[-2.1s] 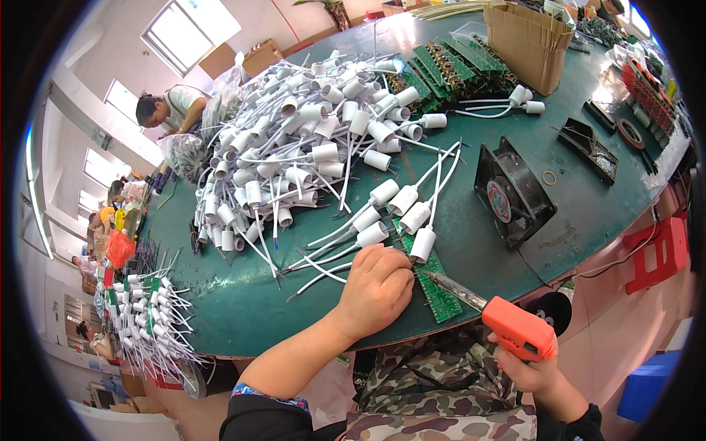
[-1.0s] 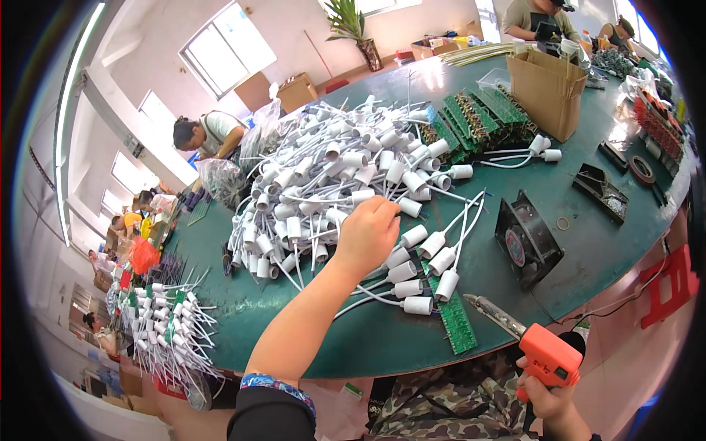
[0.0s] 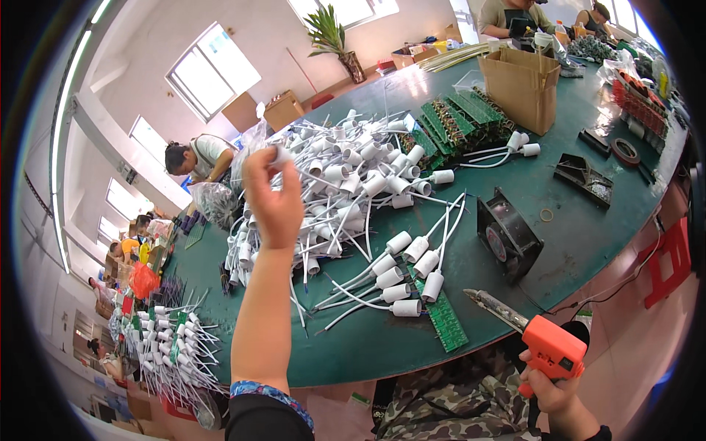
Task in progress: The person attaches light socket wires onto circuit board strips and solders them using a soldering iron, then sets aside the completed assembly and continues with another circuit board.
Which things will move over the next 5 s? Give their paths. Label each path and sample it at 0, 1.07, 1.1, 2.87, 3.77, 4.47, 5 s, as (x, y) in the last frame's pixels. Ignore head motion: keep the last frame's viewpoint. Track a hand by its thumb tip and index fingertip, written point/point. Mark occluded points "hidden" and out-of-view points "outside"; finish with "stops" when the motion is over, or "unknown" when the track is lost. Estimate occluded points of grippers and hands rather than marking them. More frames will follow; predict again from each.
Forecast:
orange soldering gun: (552, 345) (538, 356) (538, 357) (523, 359) (518, 364) (534, 362) (536, 361)
white light socket with wire: (279, 158) (412, 319) (412, 320) hidden (415, 319) stops
left hand: (293, 165)/(280, 151) (426, 328)/(427, 322) (426, 328)/(427, 321) unknown
right hand: (535, 373)/(540, 342) (517, 385)/(518, 366) (517, 385)/(518, 366) (507, 387)/(507, 369) (503, 388)/(504, 369) (513, 393)/(519, 360) (515, 392)/(522, 358)

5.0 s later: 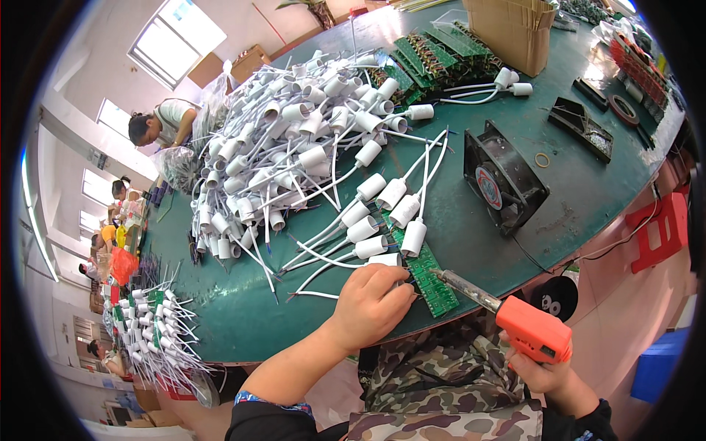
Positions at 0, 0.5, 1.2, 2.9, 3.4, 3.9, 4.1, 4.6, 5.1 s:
orange soldering gun: (532, 327) (530, 328) (518, 328) (523, 328) (537, 324) (543, 315) (545, 314) (555, 313) (561, 313)
white light socket with wire: (395, 286) (394, 284) (393, 284) hidden (393, 284) (390, 269) stops
white light socket with wire: (371, 186) (371, 186) (371, 186) (371, 186) (371, 186) (371, 186) (371, 186) (369, 178) (367, 172)
right hand: (509, 361)/(517, 324) (509, 360)/(517, 322) (501, 362)/(502, 341) (507, 361)/(506, 338) (517, 357)/(517, 331) (523, 352)/(524, 319) (528, 345)/(531, 311) (537, 344)/(542, 308) (539, 347)/(543, 309)

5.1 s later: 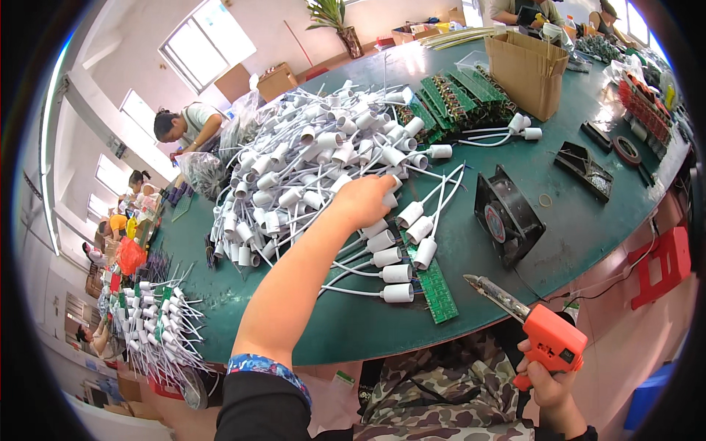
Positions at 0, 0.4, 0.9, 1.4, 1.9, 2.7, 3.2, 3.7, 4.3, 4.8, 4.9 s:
orange soldering gun: (553, 336) (560, 338) (545, 344) (542, 343) (538, 343) (516, 347) (515, 347) (524, 346) stops
white light socket with wire: (388, 202) (387, 225) (403, 327) (402, 311) (404, 308) (406, 304) stops
left hand: (382, 207)/(391, 187) (387, 268)/(410, 239) (415, 333)/(411, 312) (410, 319)/(415, 313) (414, 315)/(418, 309) stops
right hand: (532, 365)/(537, 333) (535, 367)/(543, 335) (521, 376)/(528, 342) (519, 371)/(523, 347) (515, 373)/(519, 346) (499, 376)/(500, 354) (499, 375)/(500, 352) (504, 376)/(508, 342) (507, 374)/(508, 348) stops

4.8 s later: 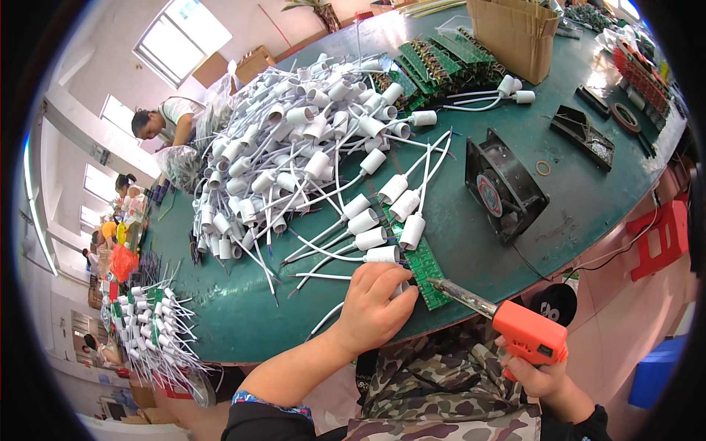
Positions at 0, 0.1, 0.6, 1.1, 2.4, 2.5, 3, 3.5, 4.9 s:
orange soldering gun: (528, 331) (524, 334) (520, 336) (518, 337) (537, 335) (542, 335) (554, 336) (574, 324) (567, 329)
white light socket with wire: (373, 161) (373, 161) (373, 161) (373, 161) (373, 161) (373, 161) (373, 161) (373, 161) (373, 264)
left hand: (406, 302)/(413, 293) (406, 300)/(413, 292) (406, 302)/(414, 293) (407, 302)/(413, 293) (407, 303)/(414, 294) (407, 302)/(414, 293) (398, 302)/(402, 288) (403, 297)/(417, 279) (382, 283)/(392, 264)
right hand: (508, 365)/(508, 337) (506, 366)/(507, 338) (502, 368)/(503, 341) (500, 369)/(501, 348) (516, 367)/(517, 342) (517, 367)/(519, 342) (529, 364)/(531, 341) (555, 350)/(561, 319) (545, 357)/(549, 324)

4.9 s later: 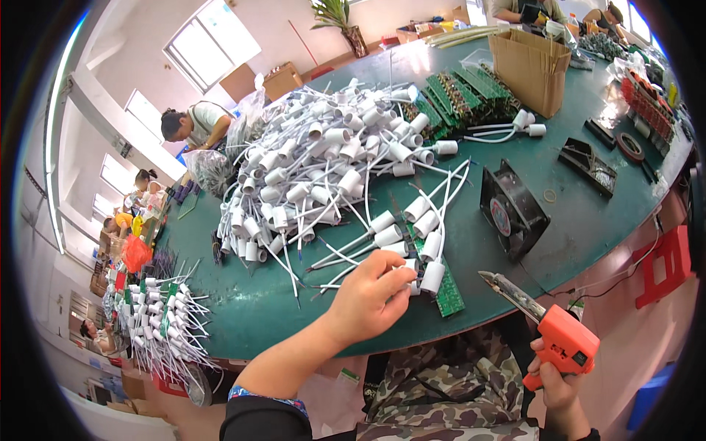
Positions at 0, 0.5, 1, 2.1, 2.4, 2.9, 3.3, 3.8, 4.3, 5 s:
orange soldering gun: (566, 338) (559, 344) (555, 344) (529, 356) (526, 355) (525, 355) (523, 357) (536, 355) stops
white light socket with wire: (395, 272) (413, 297) (412, 303) (417, 309) stops
left hand: (402, 290)/(413, 273) (415, 309)/(420, 297) (422, 314)/(423, 307) (425, 316)/(433, 309) (425, 317)/(432, 310) stops
right hand: (546, 364)/(549, 335) (536, 375)/(541, 342) (531, 376)/(537, 341) (510, 382)/(509, 366) (510, 381)/(508, 366) (508, 381)/(508, 366) (506, 384)/(508, 370) (516, 383)/(515, 367) stops

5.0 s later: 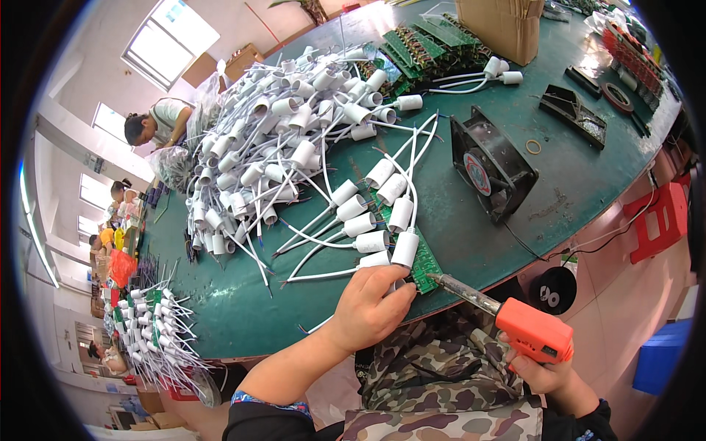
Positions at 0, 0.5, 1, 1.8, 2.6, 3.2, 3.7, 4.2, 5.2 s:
orange soldering gun: (533, 329) (530, 329) (522, 332) (518, 337) (531, 333) (550, 329) (609, 304) (620, 286) (640, 243)
green circuit board strip: (419, 248) (419, 248) (419, 248) (419, 248) (419, 248) (419, 248) (415, 251) (371, 270) (133, 316)
white light socket with wire: (405, 249) (405, 249) (405, 249) (405, 249) (405, 249) (405, 249) (407, 249) (364, 292) hidden
white light socket with wire: (374, 260) (374, 260) (374, 260) (374, 260) (374, 260) (374, 260) (374, 262) (359, 314) hidden
white light socket with wire: (395, 287) (396, 286) hidden hidden (396, 285) (392, 289) (387, 289) (392, 339) hidden
right hand: (513, 361)/(511, 340) (512, 361)/(510, 342) (506, 363)/(505, 346) (502, 364)/(504, 349) (514, 363)/(510, 347) (529, 359)/(526, 342) (587, 333)/(587, 300) unknown

